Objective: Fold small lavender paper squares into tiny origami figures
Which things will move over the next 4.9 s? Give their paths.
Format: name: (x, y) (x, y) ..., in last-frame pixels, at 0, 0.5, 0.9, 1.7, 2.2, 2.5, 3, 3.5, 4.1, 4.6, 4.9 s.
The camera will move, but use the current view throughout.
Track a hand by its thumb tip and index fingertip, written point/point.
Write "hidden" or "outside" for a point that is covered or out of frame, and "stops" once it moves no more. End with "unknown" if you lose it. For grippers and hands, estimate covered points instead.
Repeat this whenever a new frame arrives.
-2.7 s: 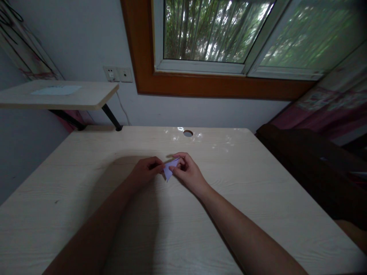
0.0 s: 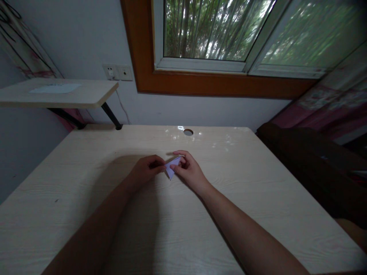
folded lavender paper: (171, 167) (170, 170) (170, 169) (169, 166) (165, 160) (165, 159) (158, 152) (169, 163) (170, 163) (171, 167) (171, 167)
left hand: (166, 168)/(165, 166) (166, 169)/(163, 173) (165, 168)/(162, 171) (164, 166)/(162, 170) (161, 161)/(158, 165) (161, 160)/(158, 164) (154, 154)/(153, 158) (165, 167)/(163, 168) (164, 165)/(162, 166) (166, 168)/(162, 169) (166, 168)/(163, 169)
right hand: (172, 166)/(173, 154) (176, 161)/(179, 151) (183, 154)/(185, 148) (171, 166)/(170, 168) (170, 167)/(168, 171) (169, 166)/(167, 169) (170, 166)/(169, 171) (171, 165)/(169, 167) (171, 165)/(170, 167) unknown

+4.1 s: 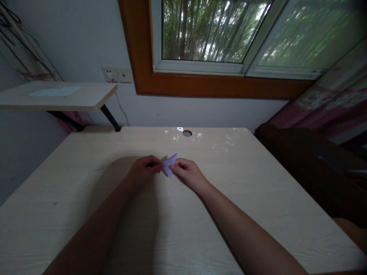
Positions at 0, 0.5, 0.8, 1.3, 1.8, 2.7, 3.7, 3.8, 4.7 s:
folded lavender paper: (169, 164) (170, 168) (170, 168) (169, 170) (168, 171) (168, 169) (166, 176) (166, 177) (164, 165)
left hand: (163, 167)/(161, 168) (165, 169)/(161, 171) (165, 169)/(162, 171) (164, 169)/(160, 173) (164, 169)/(160, 173) (164, 167)/(162, 171) (164, 168)/(163, 169) (165, 169)/(163, 171) (159, 159)/(158, 161)

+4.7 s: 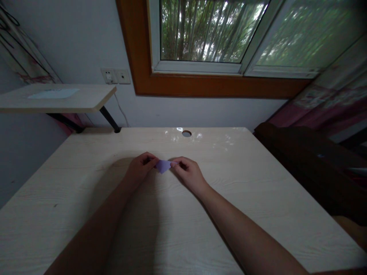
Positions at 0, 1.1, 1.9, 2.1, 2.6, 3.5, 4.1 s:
left hand: (158, 160)/(157, 162) (158, 160)/(159, 157) (162, 168)/(161, 171) (158, 164)/(157, 168) (158, 164)/(158, 169) (164, 170)/(166, 160) (163, 168)/(162, 170)
right hand: (173, 164)/(170, 163) (178, 161)/(176, 163) (173, 168)/(171, 168) (180, 160)/(178, 161) (175, 164)/(173, 166) (177, 161)/(175, 164) (172, 165)/(169, 165)

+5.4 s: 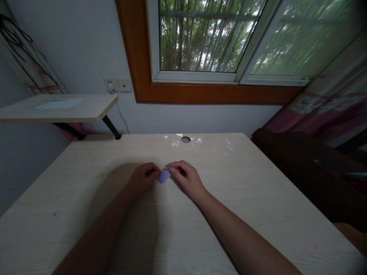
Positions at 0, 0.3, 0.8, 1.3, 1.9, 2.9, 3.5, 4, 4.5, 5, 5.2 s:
folded lavender paper: (164, 176) (165, 174) (166, 170) (166, 172) (166, 173) (166, 174) (162, 175) (161, 170) (166, 166) (165, 172) (165, 174)
left hand: (159, 172)/(159, 175) (157, 169)/(156, 173) (162, 174)/(161, 161) (166, 180)/(168, 167) (162, 174)/(164, 165) (160, 172)/(159, 172) (160, 172)/(160, 168) (158, 167)/(158, 163) (157, 170)/(162, 166) (164, 177)/(162, 173) (164, 177)/(163, 167)
right hand: (173, 169)/(170, 168) (173, 170)/(171, 172) (176, 167)/(174, 169) (175, 168)/(173, 171) (173, 171)/(172, 174) (171, 175)/(174, 181) (170, 175)/(170, 175) (169, 181)/(163, 173) (171, 172)/(168, 169) (168, 175)/(171, 176) (168, 175)/(171, 171)

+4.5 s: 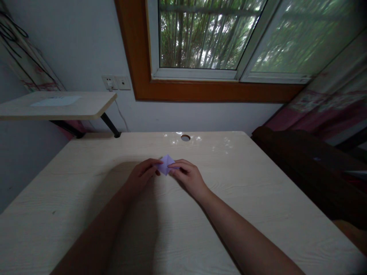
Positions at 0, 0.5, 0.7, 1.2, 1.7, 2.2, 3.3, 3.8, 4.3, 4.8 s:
folded lavender paper: (166, 164) (165, 170) (165, 173) (166, 172) (165, 174) (167, 172) (165, 165) stops
left hand: (157, 168)/(162, 164) (164, 175)/(162, 171) (163, 176)/(163, 165) (163, 179)/(165, 163) (164, 180)/(166, 164) (162, 174)/(164, 164) (160, 167)/(158, 158) (149, 158)/(148, 154) (160, 168)/(162, 160) (159, 168)/(162, 160)
right hand: (171, 170)/(168, 168) (168, 173)/(171, 174) (168, 173)/(170, 169) (167, 175)/(168, 174) (168, 174)/(167, 177) (166, 178)/(169, 181) (170, 170)/(168, 173) (175, 165)/(173, 169) stops

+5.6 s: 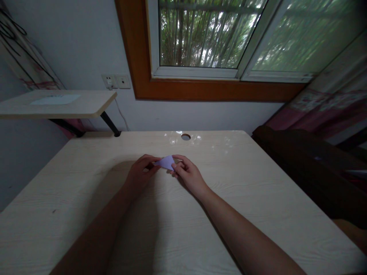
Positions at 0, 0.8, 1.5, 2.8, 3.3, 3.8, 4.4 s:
folded lavender paper: (166, 163) (168, 163) (165, 161) (164, 165) (165, 166) (165, 168) (164, 170)
left hand: (159, 166)/(160, 161) (159, 165)/(159, 160) (158, 165)/(156, 157) (160, 166)/(159, 161) (161, 168)/(161, 162) (160, 167)/(161, 165) (162, 171)/(163, 168)
right hand: (173, 165)/(171, 158) (168, 172)/(166, 170) (171, 168)/(173, 157) (171, 170)/(169, 163) (171, 169)/(168, 165) (172, 168)/(169, 162) (170, 171)/(167, 168)

